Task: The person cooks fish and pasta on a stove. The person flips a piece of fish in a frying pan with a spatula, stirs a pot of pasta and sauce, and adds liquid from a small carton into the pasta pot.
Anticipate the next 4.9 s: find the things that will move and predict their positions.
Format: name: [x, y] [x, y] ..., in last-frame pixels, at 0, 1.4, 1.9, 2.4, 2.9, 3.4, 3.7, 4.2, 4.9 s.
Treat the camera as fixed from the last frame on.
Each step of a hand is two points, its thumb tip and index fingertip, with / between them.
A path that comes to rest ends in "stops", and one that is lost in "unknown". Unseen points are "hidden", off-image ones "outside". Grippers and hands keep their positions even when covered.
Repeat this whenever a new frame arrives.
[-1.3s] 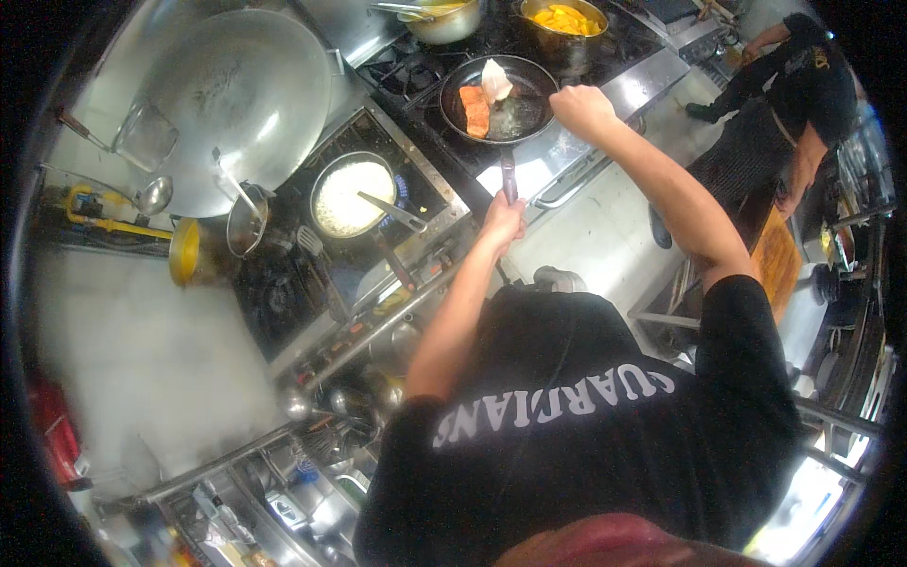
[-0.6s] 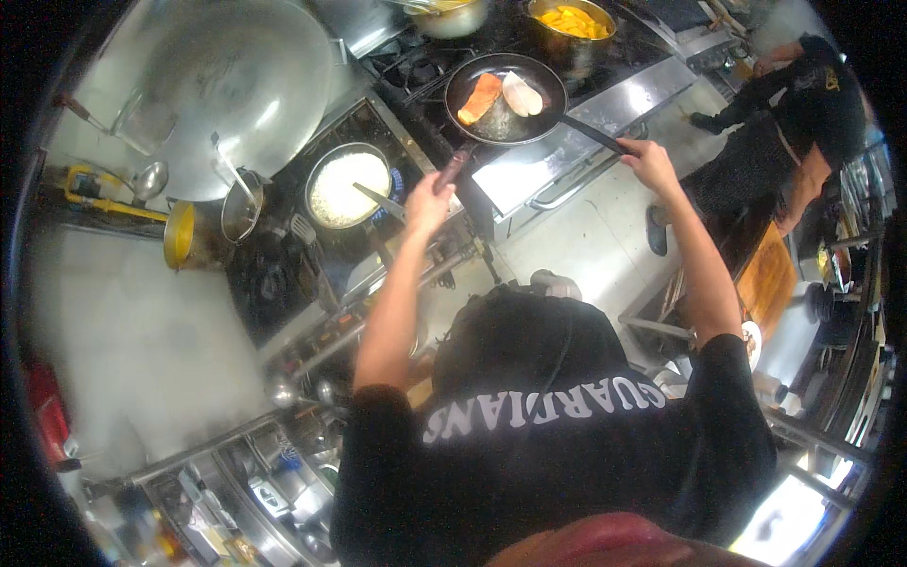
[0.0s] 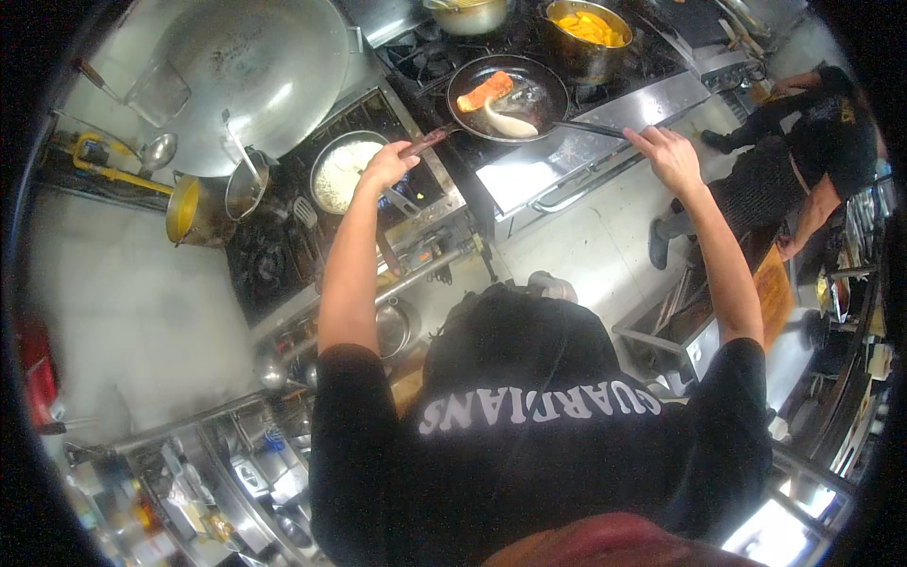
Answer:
red spatula with black handle: [578, 125] [634, 143] [622, 121] [614, 119] [567, 109] [554, 101] [550, 109] [533, 125] [528, 129]
white fish fillet: [509, 122] [525, 107] [523, 107] [514, 120] [504, 121] stops
left hand: [416, 160]/[411, 148] [537, 190]/[531, 195] [539, 186]/[533, 190] [498, 202]/[492, 204] [481, 194]/[477, 202] [479, 197]/[473, 207] [495, 200]/[489, 206] [521, 200]/[510, 202] [527, 202]/[511, 203]
right hand: [649, 152]/[630, 130] [617, 206]/[629, 195] [592, 151]/[614, 144] [638, 194]/[644, 175] [627, 132]/[616, 117] [612, 118]/[604, 104] [616, 112]/[601, 101] [595, 133]/[584, 122] [592, 135]/[584, 127]

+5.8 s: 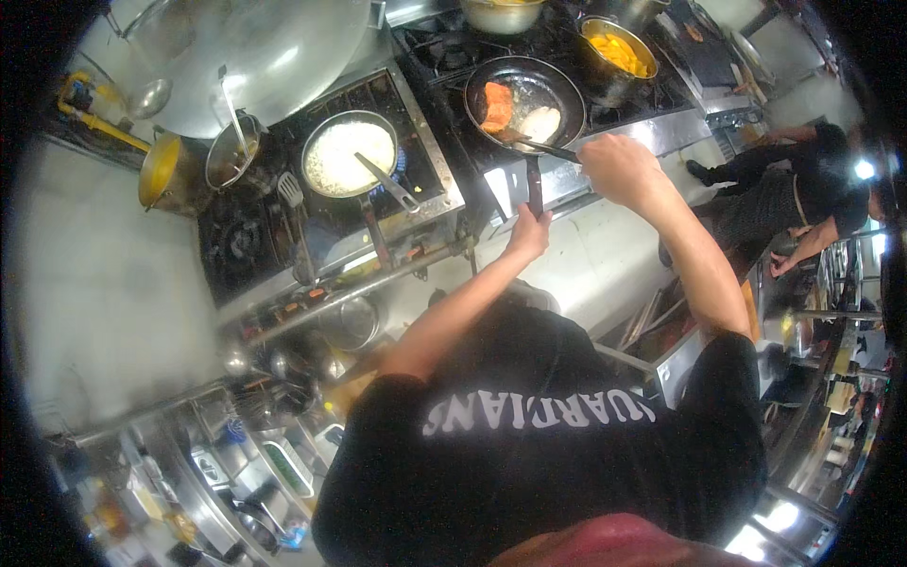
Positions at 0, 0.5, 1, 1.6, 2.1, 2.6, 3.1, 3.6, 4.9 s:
red spatula with black handle: [540, 146] [540, 129] [559, 134] [545, 141] [534, 124] [532, 119] [546, 128] [566, 133] [599, 147]
salmon fillet: [496, 106] [494, 105] [499, 104] [501, 103] [496, 101] [493, 97] [502, 86] [508, 90] [545, 97]
left hand: [550, 212]/[535, 213] [543, 212]/[529, 211] [521, 210]/[507, 203] [530, 214]/[514, 209] [542, 213]/[528, 207] [541, 211]/[525, 205] [535, 209]/[517, 203] [529, 210]/[513, 203] [510, 216]/[496, 205]
right hand: [598, 166]/[598, 169] [600, 138]/[602, 140] [617, 158]/[610, 151] [599, 162]/[600, 164] [580, 133]/[582, 136] [574, 135]/[575, 140] [575, 170]/[571, 156] [598, 180]/[598, 163] [629, 193]/[630, 177]

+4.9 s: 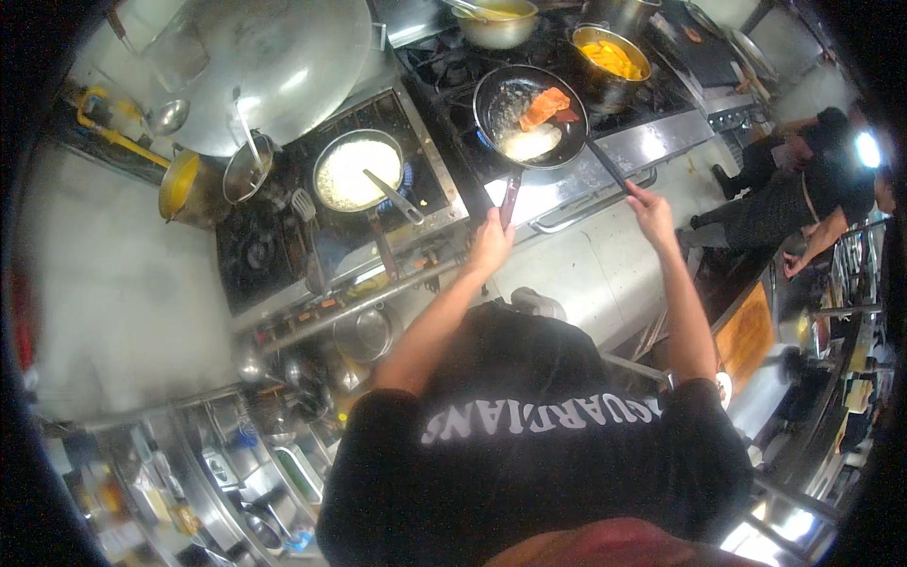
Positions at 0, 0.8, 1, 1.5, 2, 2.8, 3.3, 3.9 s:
black frying pan with brown handle: [530, 116] [533, 122] [535, 128] [546, 129] stops
red spatula with black handle: [598, 153] [560, 99] [589, 109] [550, 102] [598, 97] [614, 152] [601, 151] [610, 158]
salmon fillet: [544, 108] [503, 108] [506, 111] [518, 117] [543, 121] stops
left hand: [513, 224]/[500, 214] [508, 215]/[501, 210] [489, 219]/[487, 215] [498, 223]/[494, 220] stops
right hand: [630, 197]/[630, 181] [609, 93]/[609, 91] [642, 128]/[636, 113] [602, 102]/[596, 101] [656, 113]/[651, 109] [656, 181]/[650, 169] [642, 193]/[640, 178] [652, 208]/[651, 192]

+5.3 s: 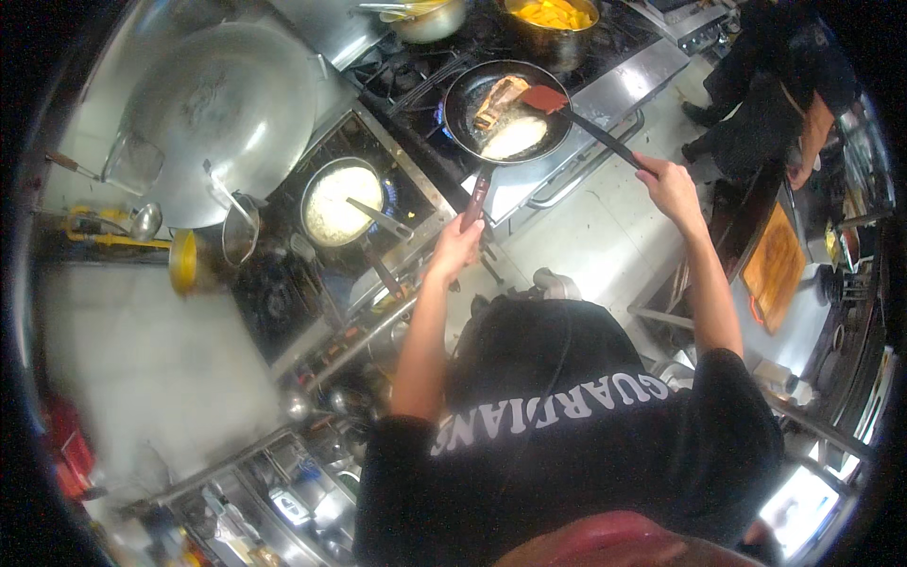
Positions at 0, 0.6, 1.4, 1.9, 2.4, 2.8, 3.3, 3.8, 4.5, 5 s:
black frying pan with brown handle: [507, 112] [504, 111] [487, 88] stops
red spatula with black handle: [587, 126] [575, 130] [615, 126] [587, 117] stops
salmon fillet: [497, 103] [493, 104] [473, 84] stops
white fish fillet: [514, 137] [514, 137] [502, 106] stops
pan of white cream sauce: [343, 203] [343, 203] [343, 203] [346, 202] [324, 133] [399, 32] outside outside outside [331, 207]
metal serving spoon: [380, 218] [380, 218] [380, 218] [385, 211] [356, 142] [453, 56] [530, 6] outside [512, 28] [387, 220]
left hand: [482, 223]/[482, 219] [488, 222]/[489, 217] [393, 254]/[363, 260] [396, 262]/[386, 267] [367, 224]/[367, 236] [450, 136]/[452, 145] [517, 56]/[519, 65] [555, 18]/[552, 24] [501, 88]/[501, 95] [406, 292]/[403, 295]
right hand: [642, 173]/[637, 155] [621, 183]/[620, 163] [599, 162]/[617, 151] [593, 138]/[612, 129] outside outside outside outside outside outside

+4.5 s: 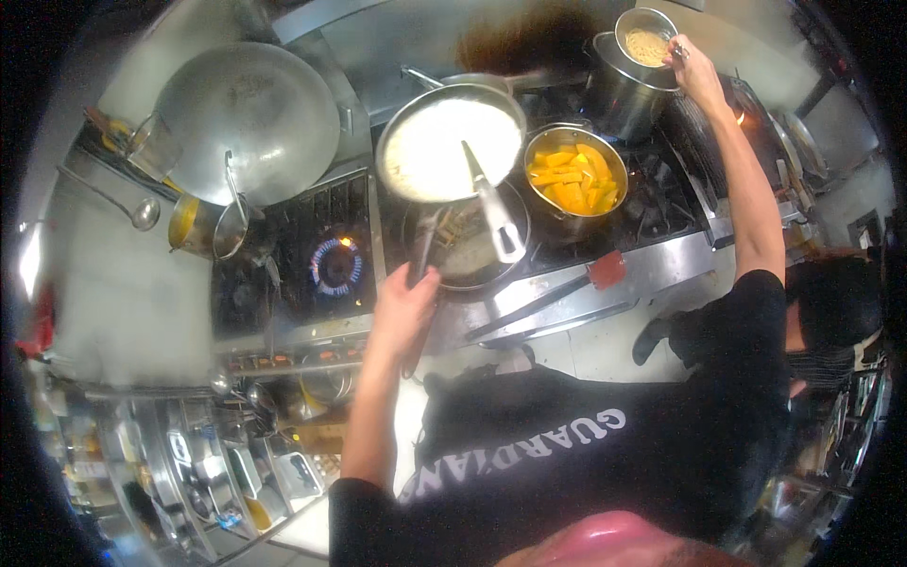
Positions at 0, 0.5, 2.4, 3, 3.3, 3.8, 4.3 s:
pan of white cream sauce: [452, 145] [271, 288] [296, 270] [308, 267] [300, 265] [264, 281] [264, 281]
metal serving spoon: [490, 203] [311, 318] [324, 298] stops
metal pasta strainer basket: [645, 38] [588, 40] [293, 229] [271, 229] [245, 225] [193, 245] [228, 248]
portion of cooked pasta: [646, 48] [588, 49] [282, 255] [279, 273] stops
left hand: [435, 275]/[434, 280] [312, 376]/[312, 374] [320, 330]/[325, 324] [326, 330]/[329, 324] [320, 331]/[323, 329] [271, 284]/[262, 270] [258, 212]/[258, 208]
right hand: [677, 56]/[671, 45] [619, 42]/[623, 30] [319, 265]/[311, 258] [313, 229]/[307, 224] [287, 198]/[296, 190] [219, 149]/[235, 139] [253, 215]/[251, 204]

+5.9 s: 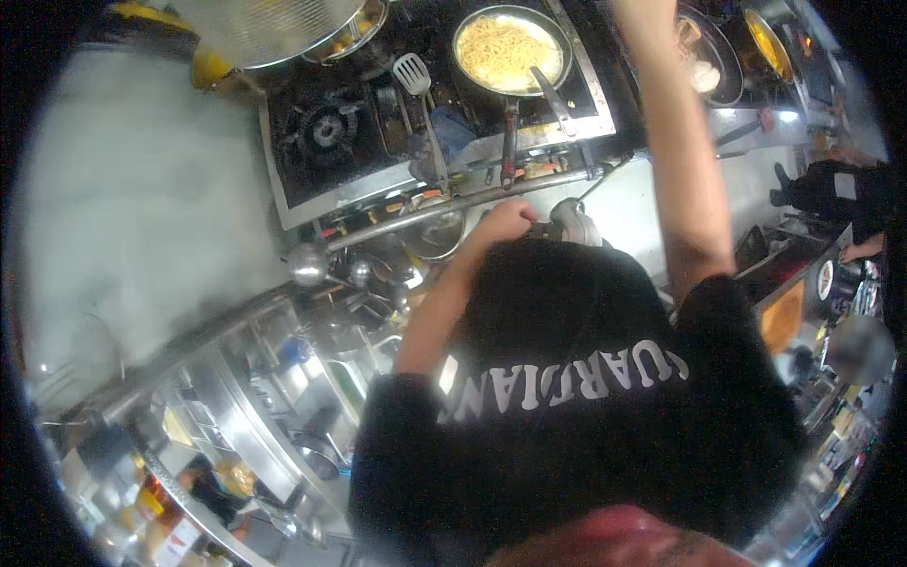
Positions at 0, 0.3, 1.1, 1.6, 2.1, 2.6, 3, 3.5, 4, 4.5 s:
pan of white cream sauce: [512, 51] [512, 51] [539, 63] [546, 73] [542, 77] [542, 86] [531, 72] [553, 44] [565, 89] [562, 72]
metal serving spoon: [553, 99] [563, 84] [547, 133] [547, 133] [547, 133] [555, 118] [568, 103] [577, 66] [572, 112] [555, 98]
portion of cooked pasta: [502, 51] [502, 51] [529, 60] [539, 71] [535, 73] [535, 81] [515, 76] [550, 33] [562, 86] [566, 73]
white kitchen towel: [574, 224] [574, 224] [574, 224] [595, 252] [606, 227] [563, 196] [607, 153] [632, 115] [609, 140] [599, 146]
left hand: [529, 217]/[534, 214] [570, 190]/[572, 181] [534, 161]/[521, 162] [514, 171]/[504, 169] [509, 171]/[502, 173] [521, 180]/[516, 177] [544, 175]/[536, 175] [558, 153]/[550, 149] [541, 183]/[531, 181] [537, 162]/[529, 150]

